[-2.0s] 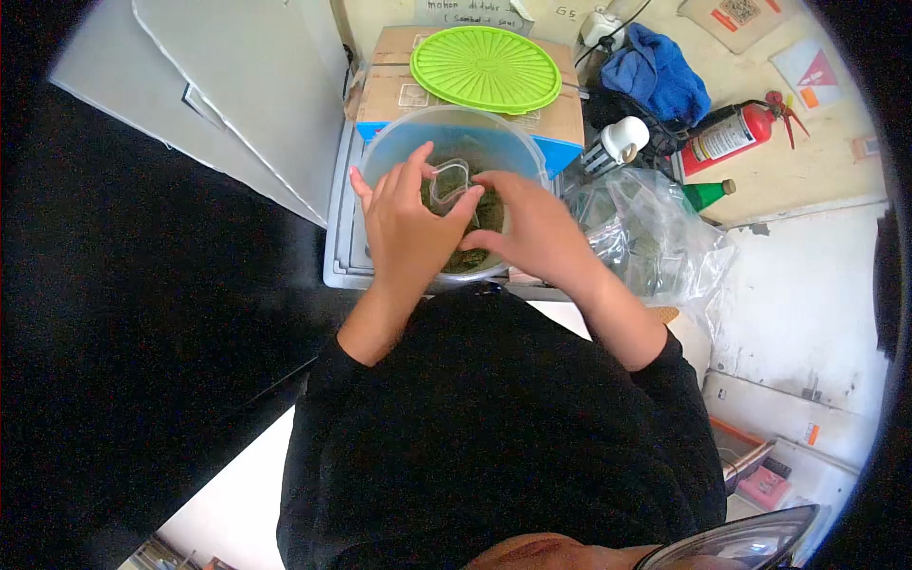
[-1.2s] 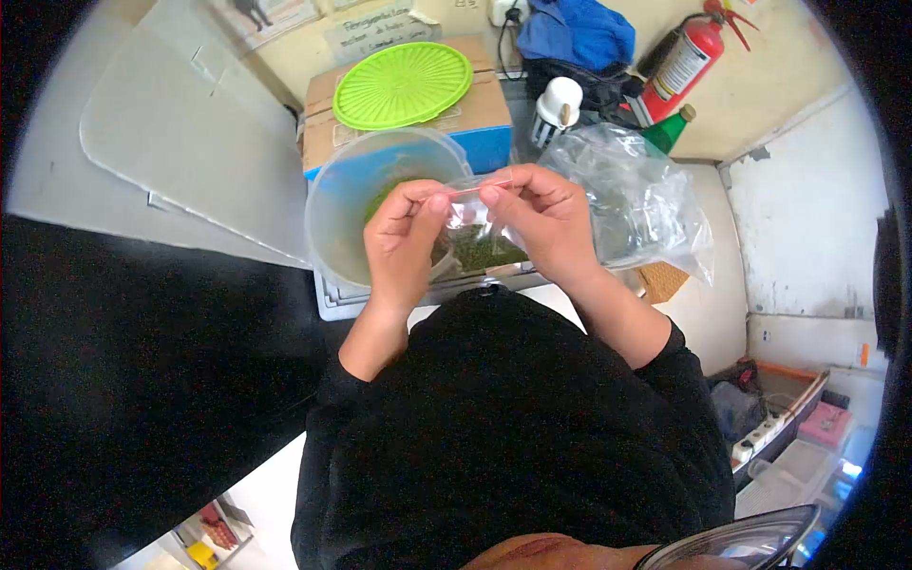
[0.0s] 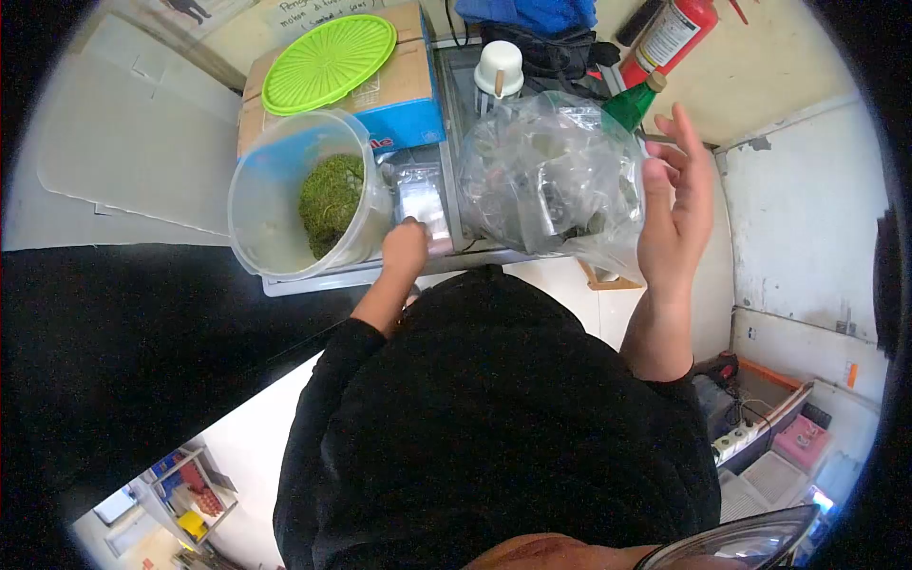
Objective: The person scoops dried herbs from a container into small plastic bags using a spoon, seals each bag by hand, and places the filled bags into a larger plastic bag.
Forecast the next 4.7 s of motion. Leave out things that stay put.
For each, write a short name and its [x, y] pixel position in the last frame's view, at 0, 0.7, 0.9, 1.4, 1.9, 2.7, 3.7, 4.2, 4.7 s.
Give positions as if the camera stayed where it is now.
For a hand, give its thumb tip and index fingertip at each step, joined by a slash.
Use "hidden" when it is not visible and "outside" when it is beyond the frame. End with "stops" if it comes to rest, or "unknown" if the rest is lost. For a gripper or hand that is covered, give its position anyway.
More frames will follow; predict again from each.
small clear zip bag: [422, 208] [341, 182] [288, 211] [226, 223] [194, 295] [167, 249] [256, 208] [262, 199] [280, 230]
left hand: [423, 236]/[420, 230] [346, 220]/[341, 233] [297, 229]/[302, 244] [245, 255]/[242, 277] [179, 270]/[216, 231] [172, 263]/[139, 234] [279, 206]/[219, 167] [260, 199]/[220, 172] [261, 200]/[260, 193]
right hand: [649, 156]/[667, 114] [374, 221]/[355, 200] [307, 249]/[290, 228] [239, 240]/[236, 226] [191, 262]/[189, 258] [327, 235]/[333, 231] [306, 191]/[290, 179] [279, 222]/[282, 188] [277, 196]/[281, 189]

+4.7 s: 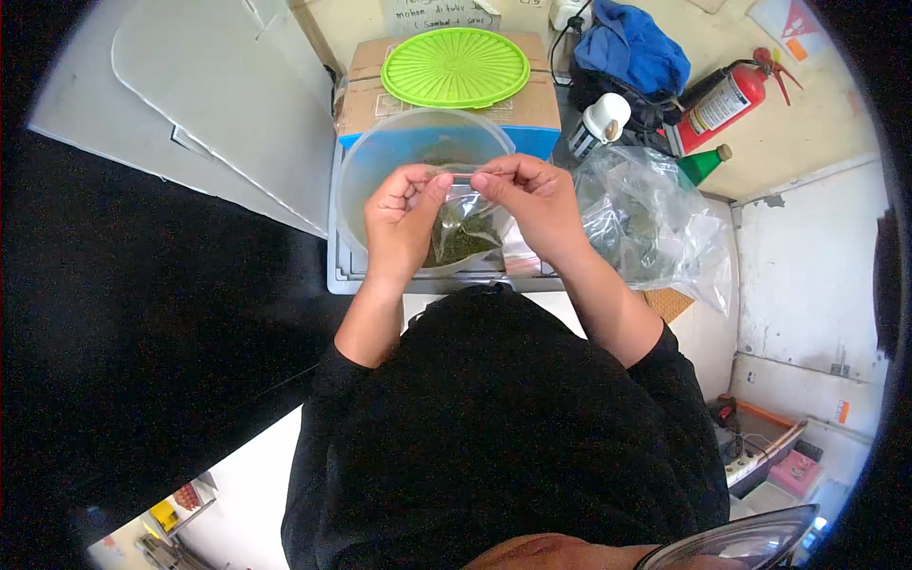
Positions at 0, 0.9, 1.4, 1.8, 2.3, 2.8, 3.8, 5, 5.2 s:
small clear zip bag: [465, 218] [752, 256] hidden hidden hidden hidden hidden hidden hidden
small clear zip bag: hidden [574, 217] [574, 217] [521, 224] [477, 185] [405, 204] [393, 197] [290, 204] [286, 219]
left hand: [445, 182]/[444, 173] [503, 151]/[518, 162] [442, 157]/[433, 141] [370, 191]/[363, 181] [468, 216]/[465, 219] [425, 217]/[421, 228] [396, 201]/[403, 218] [262, 212]/[268, 170] [279, 230]/[235, 192]
right hand: [478, 182]/[476, 177] [782, 249]/[778, 246] [581, 262]/[570, 257] [526, 235]/[523, 236] [486, 197]/[488, 187] [430, 213]/[430, 207] [403, 204]/[402, 195] [420, 209]/[420, 205] [413, 212]/[413, 209]

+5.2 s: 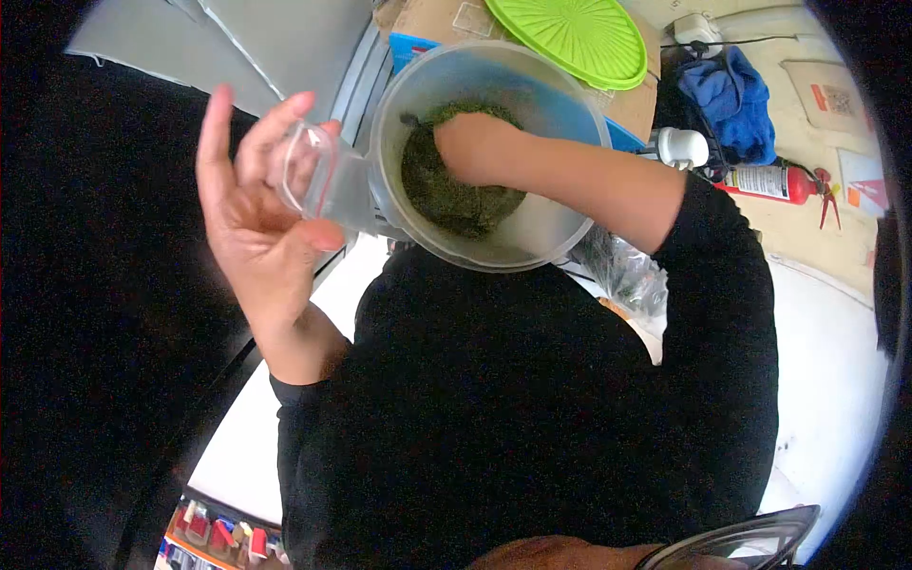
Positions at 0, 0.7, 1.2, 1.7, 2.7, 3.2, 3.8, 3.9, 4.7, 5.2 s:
black long-handled spoon: [420, 125] [450, 155] [574, 115] [564, 225] hidden hidden hidden hidden hidden [606, 242]
small clear zip bag: [335, 182] [373, 164] [445, 152] [510, 171] [571, 240] [654, 303] [740, 347] [744, 332] hidden hidden
small clear zip bag: hidden hidden hidden hidden hidden hidden [613, 234] [613, 234] [613, 234] [587, 237]
left hand: [348, 238]/[232, 92] [392, 213]/[244, 84] [485, 186]/[383, 60] [539, 194]/[488, 79] [574, 208]/[572, 200] [671, 286]/[675, 279] [730, 313]/[739, 304] [705, 302]/[717, 298] [654, 256]/[650, 249] [582, 261]/[572, 254]
right hand: [459, 165]/[457, 159] [461, 181]/[466, 181] [612, 116]/[598, 111] [603, 233]/[594, 240] [610, 227]/[614, 215] [680, 296]/[679, 283] [763, 355]/[763, 345] [760, 342]/[759, 332] [632, 341]/[622, 335] [572, 230]/[567, 222]

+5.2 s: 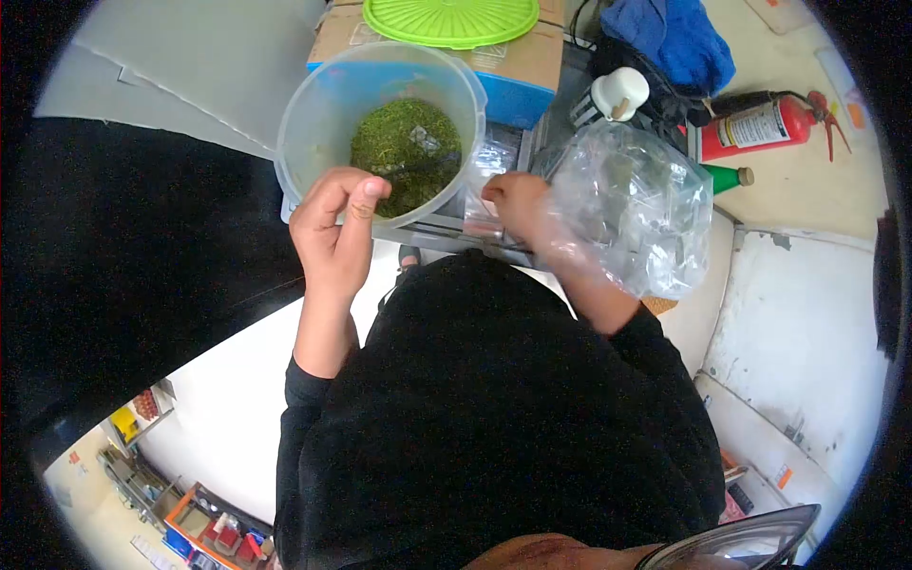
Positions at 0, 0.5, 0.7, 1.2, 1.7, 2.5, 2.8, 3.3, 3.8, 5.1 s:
black long-handled spoon: [418, 165] hidden hidden hidden hidden hidden hidden hidden [389, 175] [409, 127]
small clear zip bag: [486, 192] [310, 215] [258, 237] [215, 259] [184, 265] [163, 165] [164, 158] [175, 145] [174, 151] [272, 122]
left hand: [383, 185]/[379, 183] [372, 228]/[371, 225] [327, 241]/[332, 238] [276, 258]/[273, 263] [225, 234]/[256, 178] [197, 213]/[175, 167] [206, 202]/[170, 165] [216, 191]/[179, 153] [223, 186]/[174, 152] [344, 136]/[285, 64]
right hand: [492, 195]/[491, 191] [396, 232]/[398, 198] [352, 232]/[347, 215] [282, 203]/[270, 196] [264, 226]/[261, 218] [415, 165]/[418, 163] [401, 168]/[403, 165] [384, 147]/[386, 145] [403, 161]/[407, 168] [447, 146]/[431, 133]

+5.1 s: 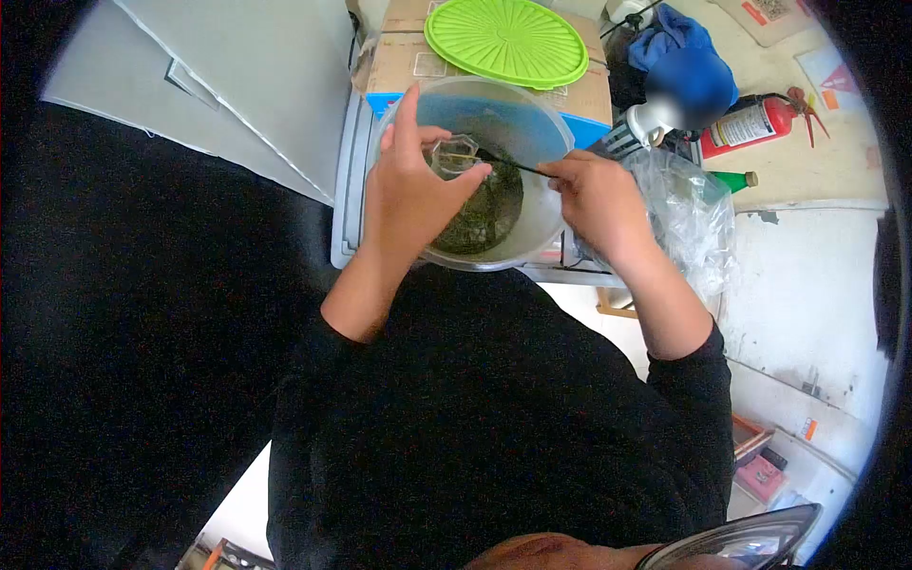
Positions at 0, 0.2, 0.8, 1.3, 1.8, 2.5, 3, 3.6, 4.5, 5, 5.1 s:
black long-handled spoon: [527, 168] [506, 191] [505, 185] [525, 158] hidden hidden hidden hidden [487, 223] stops
small clear zip bag: [453, 158] [454, 157] [414, 150] [462, 163] [503, 174] [631, 222] [704, 253] [733, 268] hidden hidden hidden
small clear zip bag: hidden hidden hidden hidden hidden hidden hidden hidden [675, 248] [607, 203] [594, 204]
left hand: [483, 177]/[414, 90] [476, 167]/[404, 81] [445, 162]/[350, 88] [488, 178]/[411, 90] [516, 167]/[475, 111] [611, 193]/[608, 188] [699, 227]/[696, 220] [718, 233]/[718, 230] [652, 240]/[648, 241] [594, 234]/[594, 241] [579, 235]/[579, 245]
right hand: [571, 188]/[551, 175] [541, 191]/[536, 190] [532, 177]/[524, 173] [576, 177]/[553, 156] [504, 200]/[515, 165] [656, 194]/[647, 186] [714, 233]/[709, 224] [746, 264]/[746, 256] [682, 262]/[684, 242] [625, 258]/[620, 233] [606, 254]/[600, 235]

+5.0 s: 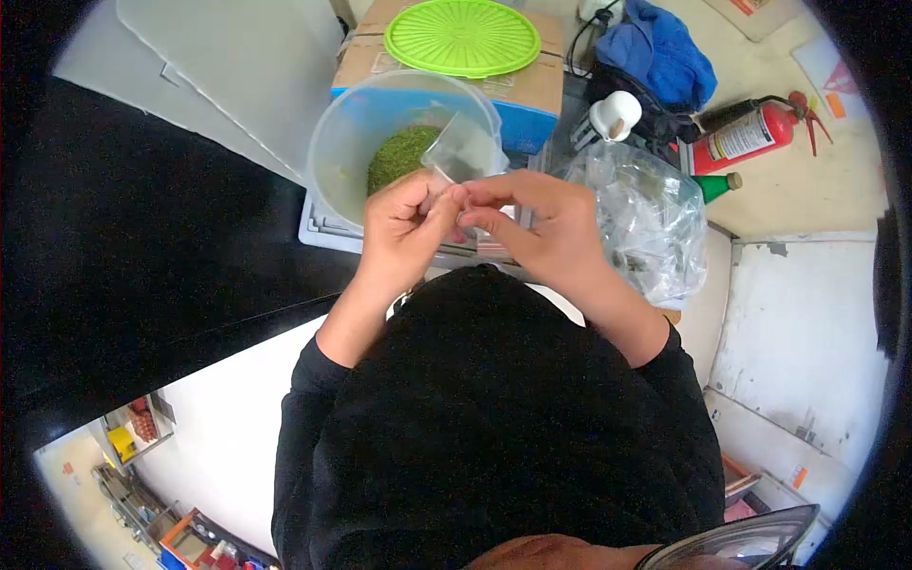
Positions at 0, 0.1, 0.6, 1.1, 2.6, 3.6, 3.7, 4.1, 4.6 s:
black long-handled spoon: [420, 206] [420, 206] [420, 206] [420, 206] [486, 159] [372, 159] stops
small clear zip bag: [463, 160] [445, 160] [356, 168] [262, 150] [374, 137] [408, 173] [418, 182] [518, 217] [718, 254]
left hand: [454, 192]/[461, 202] [433, 192]/[440, 203] [341, 168]/[334, 181] [224, 142]/[288, 106] [390, 155]/[358, 110] [395, 142]/[401, 133] [405, 143]/[410, 136] [514, 191]/[516, 179] [645, 217]/[636, 180]
right hand: [478, 214]/[475, 189] [450, 207]/[450, 190] [378, 202]/[369, 189] [395, 160]/[379, 162] [411, 136]/[399, 126] [422, 149]/[430, 136] [440, 151]/[443, 143] [530, 199]/[527, 192] [746, 252]/[739, 244]

